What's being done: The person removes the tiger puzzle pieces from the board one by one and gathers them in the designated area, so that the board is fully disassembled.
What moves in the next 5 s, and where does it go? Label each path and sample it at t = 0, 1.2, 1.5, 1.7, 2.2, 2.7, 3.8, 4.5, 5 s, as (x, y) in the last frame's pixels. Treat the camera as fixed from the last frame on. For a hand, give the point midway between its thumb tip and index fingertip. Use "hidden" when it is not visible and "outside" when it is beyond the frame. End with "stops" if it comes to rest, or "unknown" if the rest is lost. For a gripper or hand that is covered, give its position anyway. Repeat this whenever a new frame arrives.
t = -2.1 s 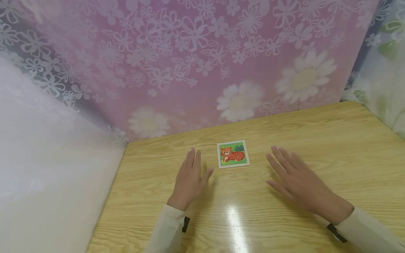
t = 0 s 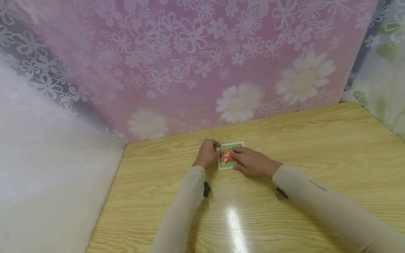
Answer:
green and orange tiger ear corner puzzle piece: (224, 150) (223, 149) (221, 148) (218, 149) (206, 152) (195, 158) (193, 160) hidden hidden
left hand: (227, 148) (223, 146) (221, 146) (218, 146) (206, 149) (196, 154) (194, 157) (215, 152) (225, 154)

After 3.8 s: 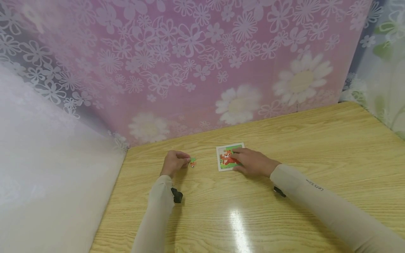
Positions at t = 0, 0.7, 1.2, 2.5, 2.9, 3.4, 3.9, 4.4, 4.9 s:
orange and white tiger face puzzle piece: (225, 157) (225, 157) (225, 157) (225, 157) (224, 156) (223, 155) (224, 155) (212, 153) (199, 160)
left hand: (195, 159) (215, 154) (225, 156) (226, 157) (224, 153) (222, 153) (223, 153) (212, 151) (200, 158)

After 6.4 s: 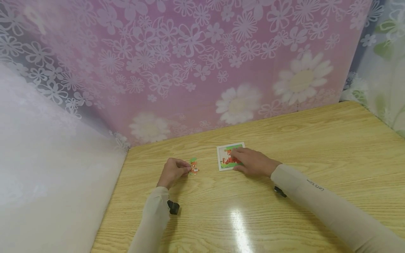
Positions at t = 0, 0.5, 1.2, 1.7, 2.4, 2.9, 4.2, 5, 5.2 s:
green tiger paws corner puzzle piece: (225, 164) (225, 164) (225, 164) (228, 164) (226, 161) (210, 162) (192, 180) stops
left hand: (195, 168) (203, 162) (227, 161) (230, 163) (227, 158) (212, 159) (194, 178) stops

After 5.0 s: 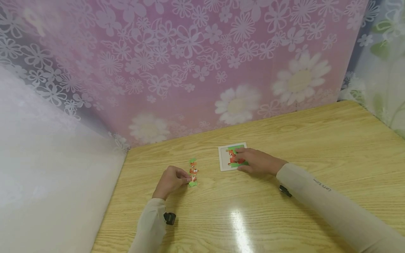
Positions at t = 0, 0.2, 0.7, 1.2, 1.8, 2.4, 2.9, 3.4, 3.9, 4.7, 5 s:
left hand: (195, 180) (195, 180) (196, 177) (216, 158) (235, 153) stops
right hand: (240, 166) (240, 166) (241, 166) (244, 167) stops

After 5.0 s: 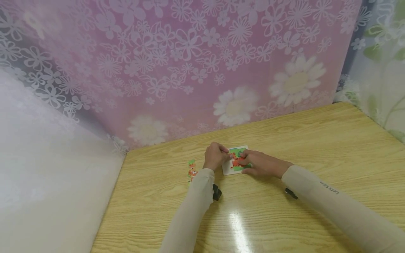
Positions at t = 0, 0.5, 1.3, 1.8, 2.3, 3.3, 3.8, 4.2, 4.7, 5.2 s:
mostly green edge puzzle piece: (233, 151) (232, 150) (210, 153) (203, 159) stops
left hand: (234, 155) (232, 152) (210, 155) (203, 160) (201, 161) (216, 157) (235, 159) stops

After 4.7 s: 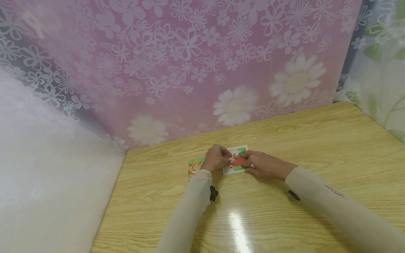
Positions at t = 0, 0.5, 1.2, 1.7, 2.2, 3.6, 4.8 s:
orange tiger body puzzle piece: (236, 160) (236, 160) (236, 158) (226, 159) (211, 163) (201, 170) (203, 173)
left hand: (237, 159) (237, 159) (236, 156) (227, 155) (212, 160) (204, 168) (215, 163)

